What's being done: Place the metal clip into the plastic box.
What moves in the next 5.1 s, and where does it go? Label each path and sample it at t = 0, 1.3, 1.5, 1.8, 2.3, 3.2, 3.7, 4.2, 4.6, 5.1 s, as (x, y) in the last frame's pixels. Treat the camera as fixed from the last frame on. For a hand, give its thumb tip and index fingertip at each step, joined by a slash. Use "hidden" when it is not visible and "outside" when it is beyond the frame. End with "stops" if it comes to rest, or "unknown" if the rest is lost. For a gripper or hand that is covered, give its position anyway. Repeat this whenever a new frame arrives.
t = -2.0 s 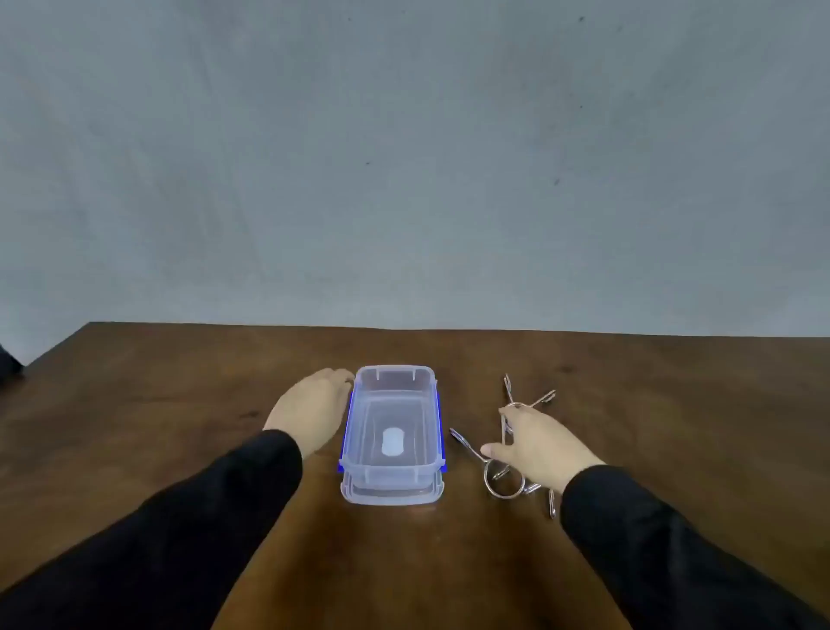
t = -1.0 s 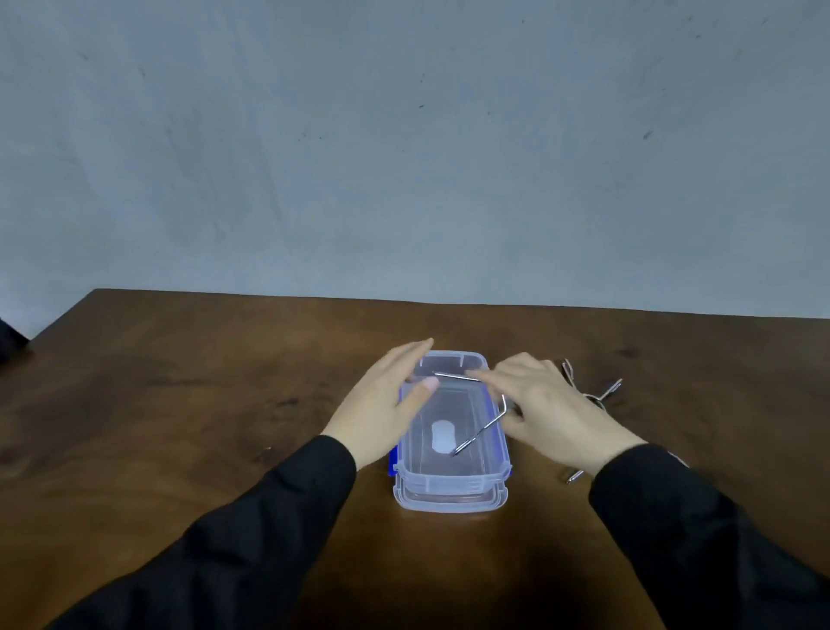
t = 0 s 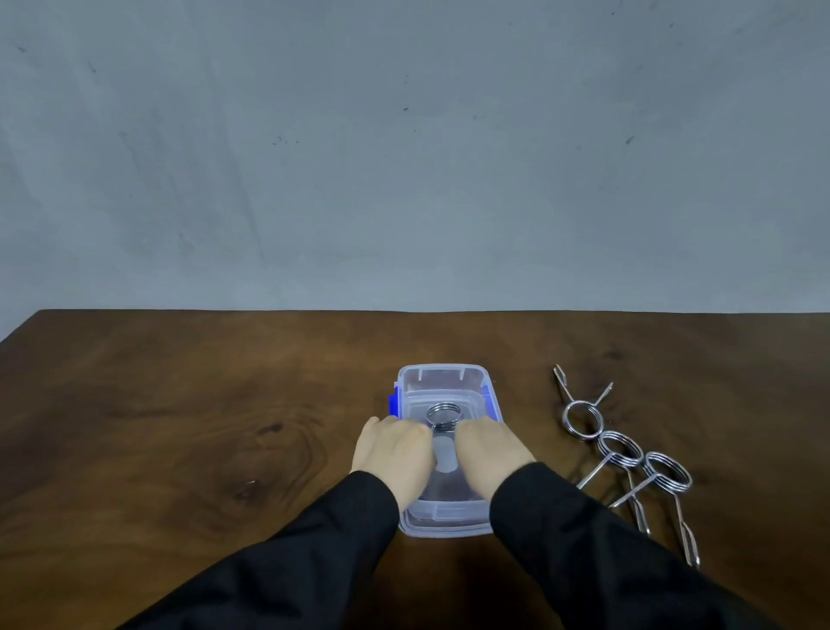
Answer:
metal spring clip: (445, 426) (473, 425) stops
metal spring clip: (582, 405) (461, 412) (457, 430) (458, 439) (490, 447) stops
metal spring clip: (617, 465) (617, 465) (617, 465) (617, 465) (613, 462) (522, 439) (523, 431) (515, 384) (460, 402) (466, 426)
metal spring clip: (663, 488) (663, 488) (663, 488) (663, 488) (670, 485) (578, 453) (587, 455) (576, 440) (571, 431) (526, 406)
left hand: (415, 443)/(417, 458) (396, 439)/(417, 408) (403, 433)/(417, 409) (416, 430)/(422, 415) (425, 432)/(429, 418) (446, 427)/(451, 424) (519, 441)/(509, 431) (480, 401)/(482, 400) (423, 431)/(427, 418) (443, 432)/(428, 453)
right hand: (481, 449)/(469, 444) (440, 439)/(455, 410) (435, 456)/(446, 421) (431, 462)/(441, 436) (590, 442)/(612, 446) (512, 394)/(510, 368) (516, 392)/(510, 372) (553, 465)/(557, 433) (557, 419)/(541, 418) (500, 397)/(485, 395)

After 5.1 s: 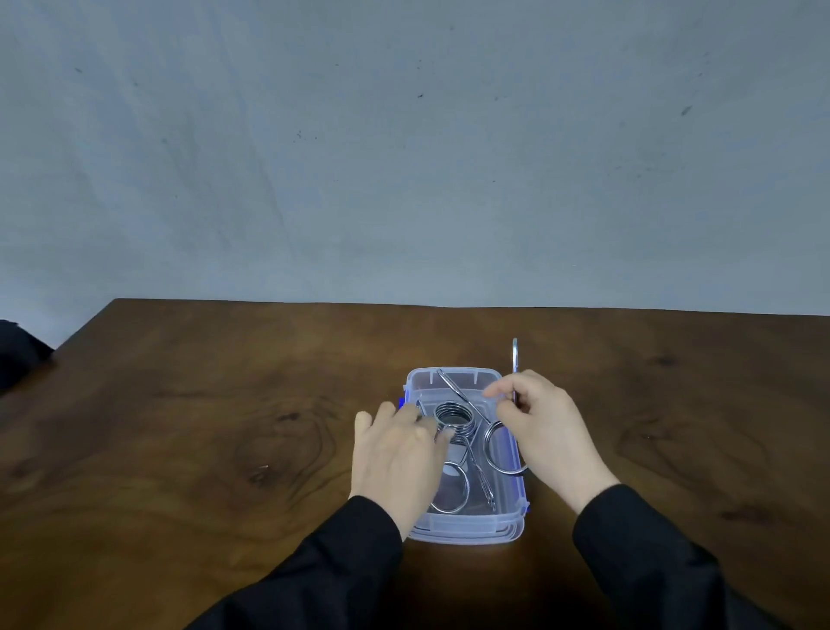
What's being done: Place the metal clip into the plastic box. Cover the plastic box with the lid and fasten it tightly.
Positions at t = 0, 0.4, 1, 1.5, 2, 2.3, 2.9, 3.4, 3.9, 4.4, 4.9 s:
clear plastic box with blue latches: (462, 449) (462, 449) (462, 449) (462, 449) (462, 449) (460, 449) (505, 444) (536, 470) (544, 484) stops
clear plastic lid with label: (459, 465) (459, 465) (459, 465) (459, 465) (459, 465) (459, 465) (453, 465) (427, 361) (566, 414) (535, 465) (536, 467)
metal spring clip: (502, 420) (480, 407) (429, 430) (449, 440) (429, 455) (429, 455) (429, 455) (429, 455) (429, 455) hidden hidden
left hand: (443, 434)/(427, 455) (490, 426)/(495, 393) (431, 407)/(447, 411) (457, 442)/(459, 403) (435, 426)/(434, 427) (399, 437)/(402, 435) (414, 440)/(401, 459) (383, 353)/(385, 331) (480, 400)/(525, 375) (458, 467)/(499, 432) (500, 463)/(481, 430)
right hand: (503, 402)/(484, 400) (477, 384)/(459, 381) (469, 416)/(458, 420) (486, 445)/(489, 469) (484, 422)/(506, 444) (497, 442)/(497, 455) (556, 442)/(550, 472) (584, 462)/(575, 490) (641, 380)/(589, 399) (581, 453)/(580, 423) (586, 456)/(579, 427)

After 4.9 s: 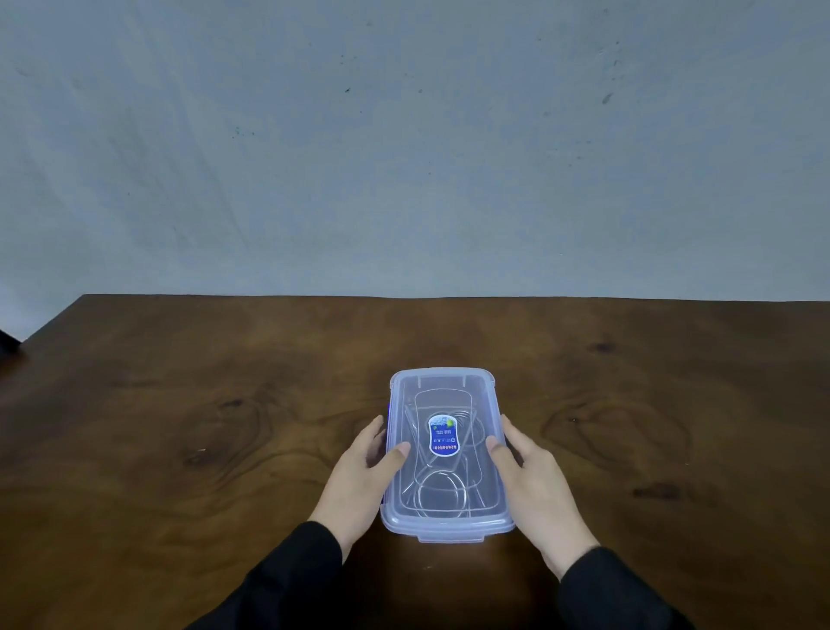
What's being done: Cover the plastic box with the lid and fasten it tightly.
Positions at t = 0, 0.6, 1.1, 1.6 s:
clear plastic box with blue latches: (446, 462) (445, 462) (447, 462) (451, 433)
clear plastic lid with label: (445, 447) (443, 447) (445, 446) (449, 418)
left hand: (407, 442)/(397, 413) (410, 443)/(396, 407) (420, 449)/(411, 415) (425, 413)/(406, 378)
right hand: (491, 435)/(488, 408) (488, 448)/(496, 419) (484, 456)/(485, 432) (486, 419)/(494, 396)

